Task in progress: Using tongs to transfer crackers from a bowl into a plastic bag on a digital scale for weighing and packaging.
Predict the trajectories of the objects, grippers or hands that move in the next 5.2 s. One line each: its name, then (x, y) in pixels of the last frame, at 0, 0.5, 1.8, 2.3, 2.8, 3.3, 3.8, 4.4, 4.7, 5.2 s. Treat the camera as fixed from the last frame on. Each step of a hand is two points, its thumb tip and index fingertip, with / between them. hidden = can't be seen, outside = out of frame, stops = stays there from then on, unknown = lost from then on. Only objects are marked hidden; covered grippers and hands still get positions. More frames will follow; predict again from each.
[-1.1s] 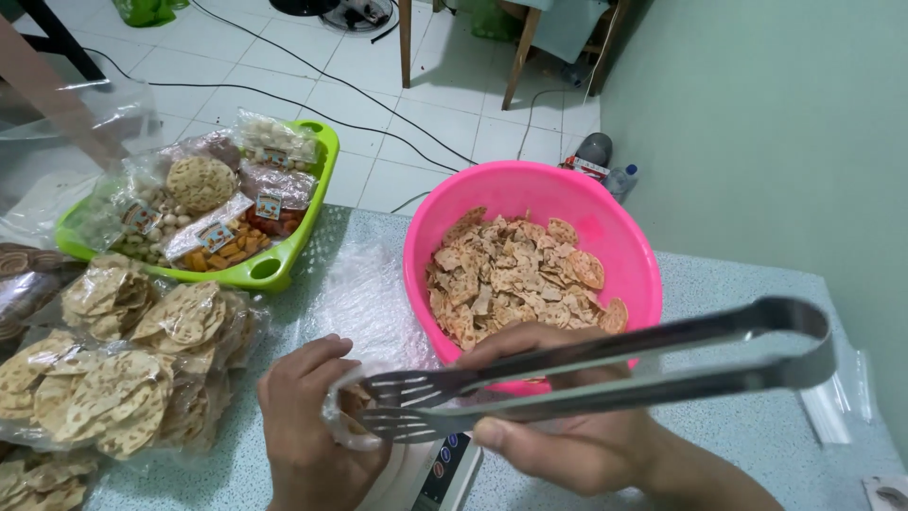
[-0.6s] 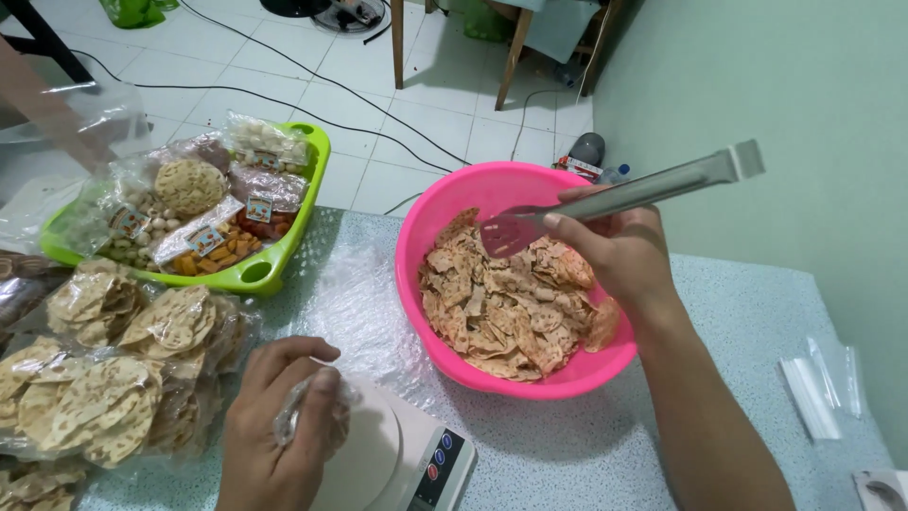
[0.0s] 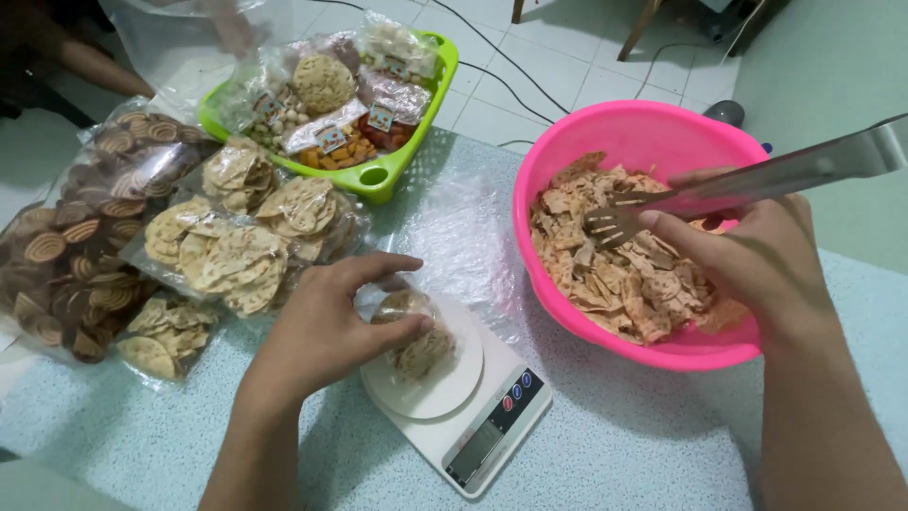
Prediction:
metal tongs: (752, 182) (699, 196) (738, 195) (716, 198) (711, 199) (715, 199) (711, 198) (713, 200) (713, 206) (707, 205)
left hand: (426, 327)/(422, 268) (400, 257)/(398, 247) (398, 258)/(395, 263) (402, 261)/(399, 264) stops
right hand: (647, 220)/(664, 199) (643, 212)/(667, 190) (641, 212)/(656, 184) (640, 231)/(635, 215) (635, 230)/(634, 210) (635, 233)/(636, 210) (636, 232)/(634, 211) (639, 231)/(636, 211) (637, 235)/(624, 223) (636, 235)/(627, 231)

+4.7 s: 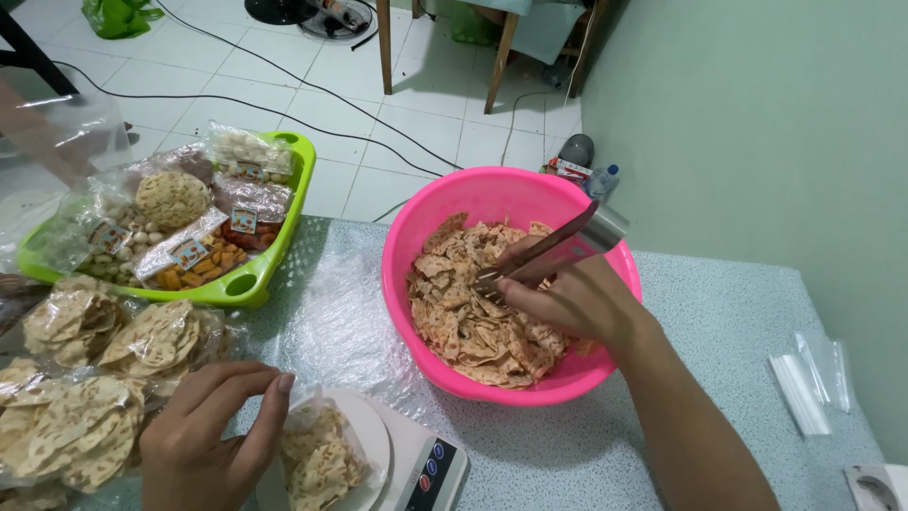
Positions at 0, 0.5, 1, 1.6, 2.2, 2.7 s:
left hand: (285, 376)/(282, 382) (284, 379)/(281, 384) (282, 377)/(281, 382) (337, 432)/(316, 375) (314, 407)/(290, 387) (327, 426)/(287, 438)
right hand: (502, 290)/(492, 280) (502, 289)/(497, 285) (504, 289)/(501, 289) (511, 284)/(511, 269) stops

